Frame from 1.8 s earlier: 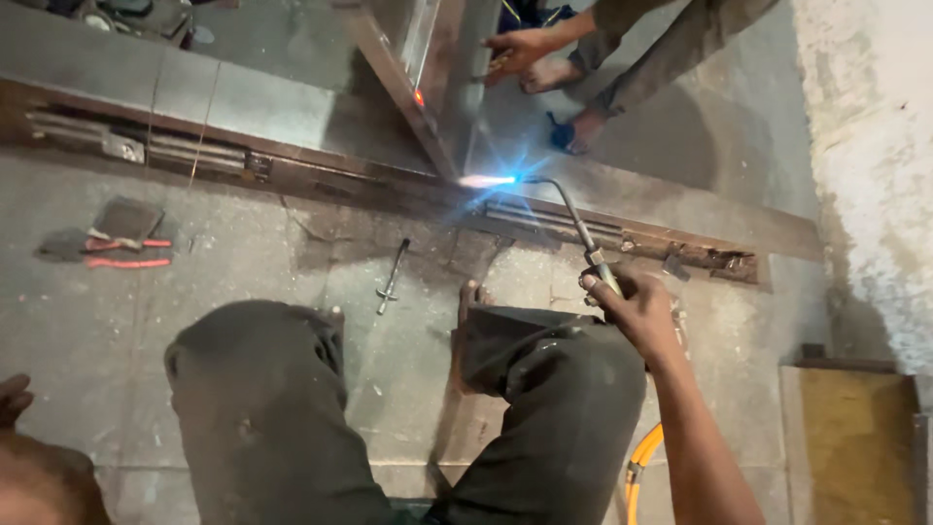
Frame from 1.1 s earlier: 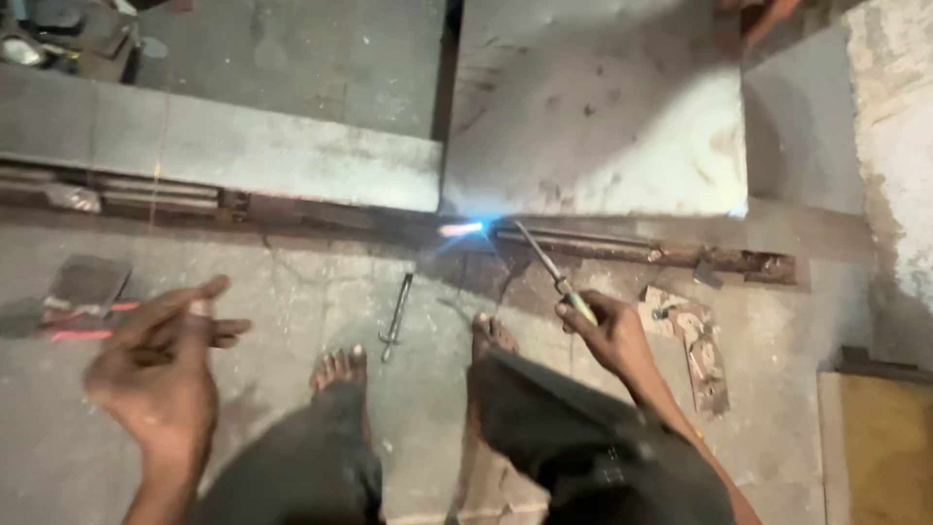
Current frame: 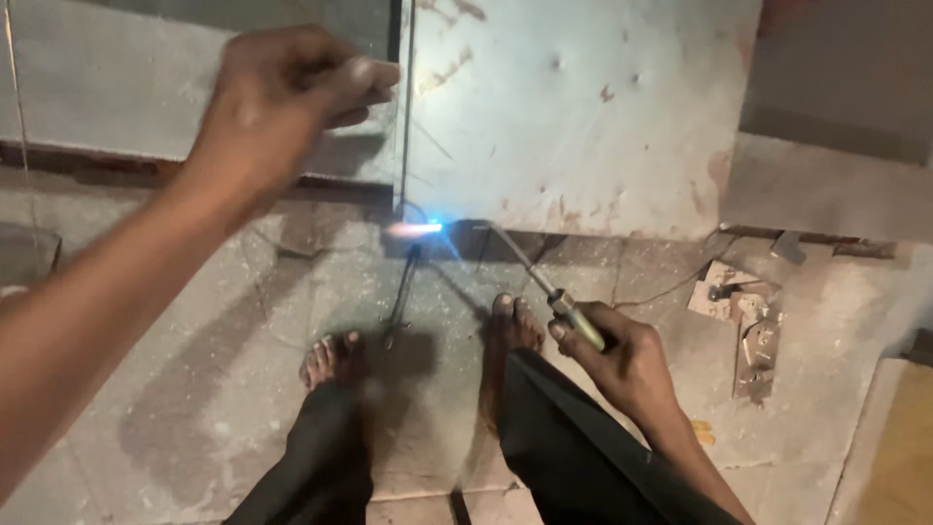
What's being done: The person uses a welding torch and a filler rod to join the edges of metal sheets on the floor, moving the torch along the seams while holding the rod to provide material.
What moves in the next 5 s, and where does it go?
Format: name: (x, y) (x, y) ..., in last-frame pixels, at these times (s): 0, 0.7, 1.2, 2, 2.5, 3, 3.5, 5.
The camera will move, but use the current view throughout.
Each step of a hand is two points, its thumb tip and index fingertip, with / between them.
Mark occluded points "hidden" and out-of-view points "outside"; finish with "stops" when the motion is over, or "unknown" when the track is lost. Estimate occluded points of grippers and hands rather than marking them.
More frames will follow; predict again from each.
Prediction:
left hand: (360, 80)/(366, 87) (345, 277)/(353, 258) (355, 279)/(354, 260) stops

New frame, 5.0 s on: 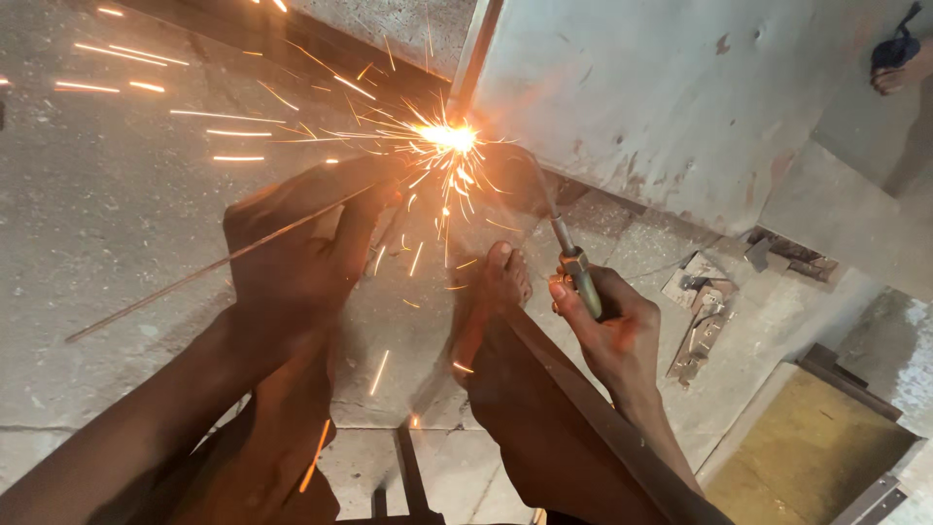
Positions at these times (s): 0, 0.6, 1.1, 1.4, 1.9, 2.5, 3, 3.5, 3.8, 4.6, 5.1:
gas welding torch: (567, 245) (567, 241) (569, 244) (581, 242) (574, 245) (781, 275) (614, 236) (682, 200) (767, 98) (784, 161) (589, 220)
thin filler rod: (251, 248) (259, 248) (259, 248) (233, 248) (222, 248) (67, 246) outside hidden hidden hidden hidden
rust-spotted sheet metal panel: (653, 80) (653, 80) (653, 80) (653, 80) (653, 80) (653, 80) (653, 80) (653, 80) (653, 80) outside outside
left hand: (374, 188)/(385, 166) (384, 185)/(388, 164) (382, 187)/(396, 169) (364, 178)/(374, 152) (359, 173)/(361, 148) (240, 145)/(234, 115) (4, 110)/outside outside outside (278, 222)/(262, 194) (301, 213)/(296, 180)
right hand: (559, 288)/(565, 270) (558, 286)/(565, 266) (558, 285)/(564, 270) (567, 285)/(572, 264) (562, 285)/(569, 264) (751, 310)/(776, 308) (610, 281)/(619, 274) (658, 252)/(659, 257) (734, 148)/(740, 143) (756, 211)/(766, 203) (593, 263)/(608, 243)

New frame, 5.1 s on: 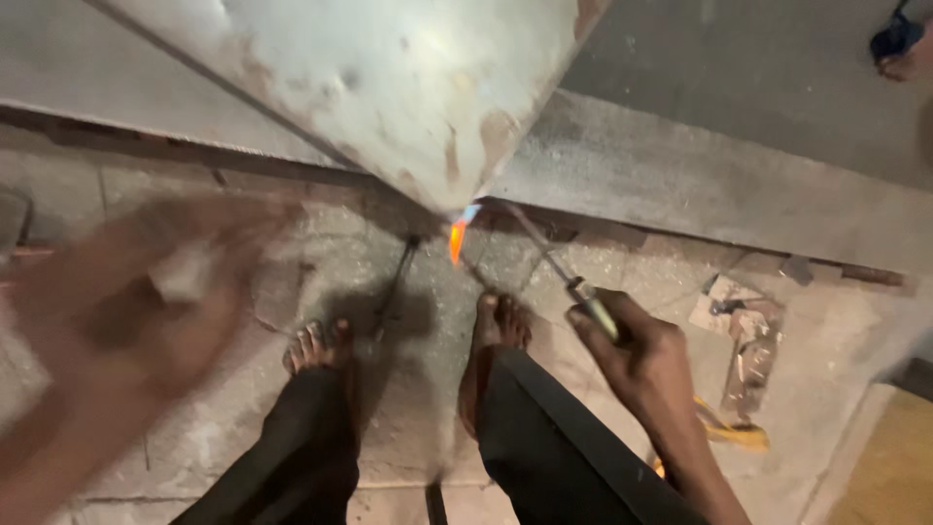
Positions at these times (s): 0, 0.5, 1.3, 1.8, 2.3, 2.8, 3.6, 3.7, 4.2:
gas welding torch: (571, 281) (571, 306) (566, 303) stops
left hand: (333, 314)/(326, 287) (362, 359)/(387, 326) (368, 337)/(380, 314) (368, 335)/(378, 314) (371, 336)/(380, 313) (372, 335)/(381, 315) (373, 338)/(383, 310) (373, 336)/(383, 308) (367, 341)/(377, 310)
right hand: (582, 320)/(595, 298) (577, 344)/(588, 320) (569, 340)/(580, 318) (565, 342)/(579, 321) (563, 341)/(576, 317) stops

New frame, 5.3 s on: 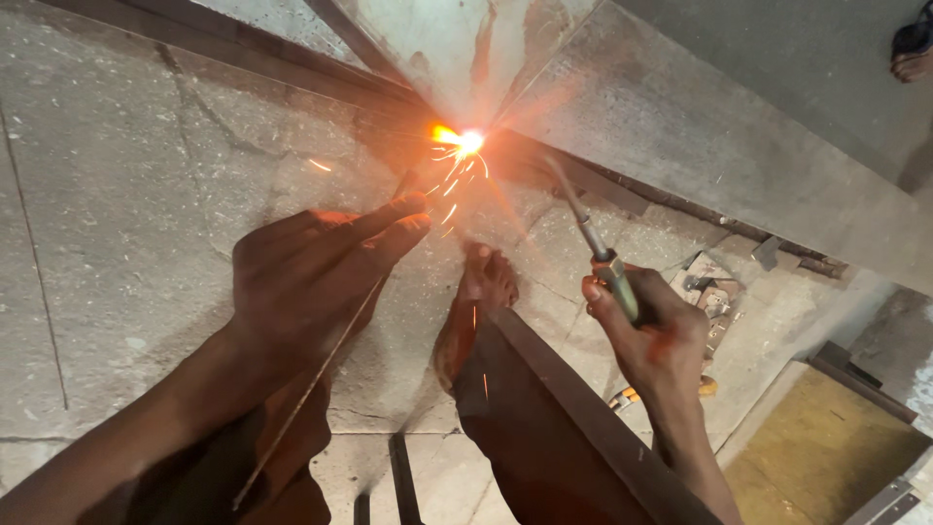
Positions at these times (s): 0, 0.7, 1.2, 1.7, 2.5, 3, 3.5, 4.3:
gas welding torch: (599, 249) (596, 249) (613, 255) (581, 256) (588, 255) (583, 251) (602, 247) (598, 237)
thin filler rod: (344, 335) (337, 330) (330, 326) (344, 293) (339, 311) (339, 311) (345, 303) hidden
left hand: (396, 240)/(412, 222) (400, 245)/(411, 224) (382, 245)/(405, 217) (384, 253)/(402, 224) (393, 252)/(409, 225) (393, 246)/(406, 224) (395, 244)/(406, 221) (340, 207)/(343, 185)
right hand: (592, 290)/(606, 265) (590, 285)/(604, 267) (606, 291)/(619, 269) (579, 298)/(589, 278) (583, 297)/(597, 278) (580, 292)/(590, 274) (599, 286)/(608, 268) (592, 276)/(598, 254)

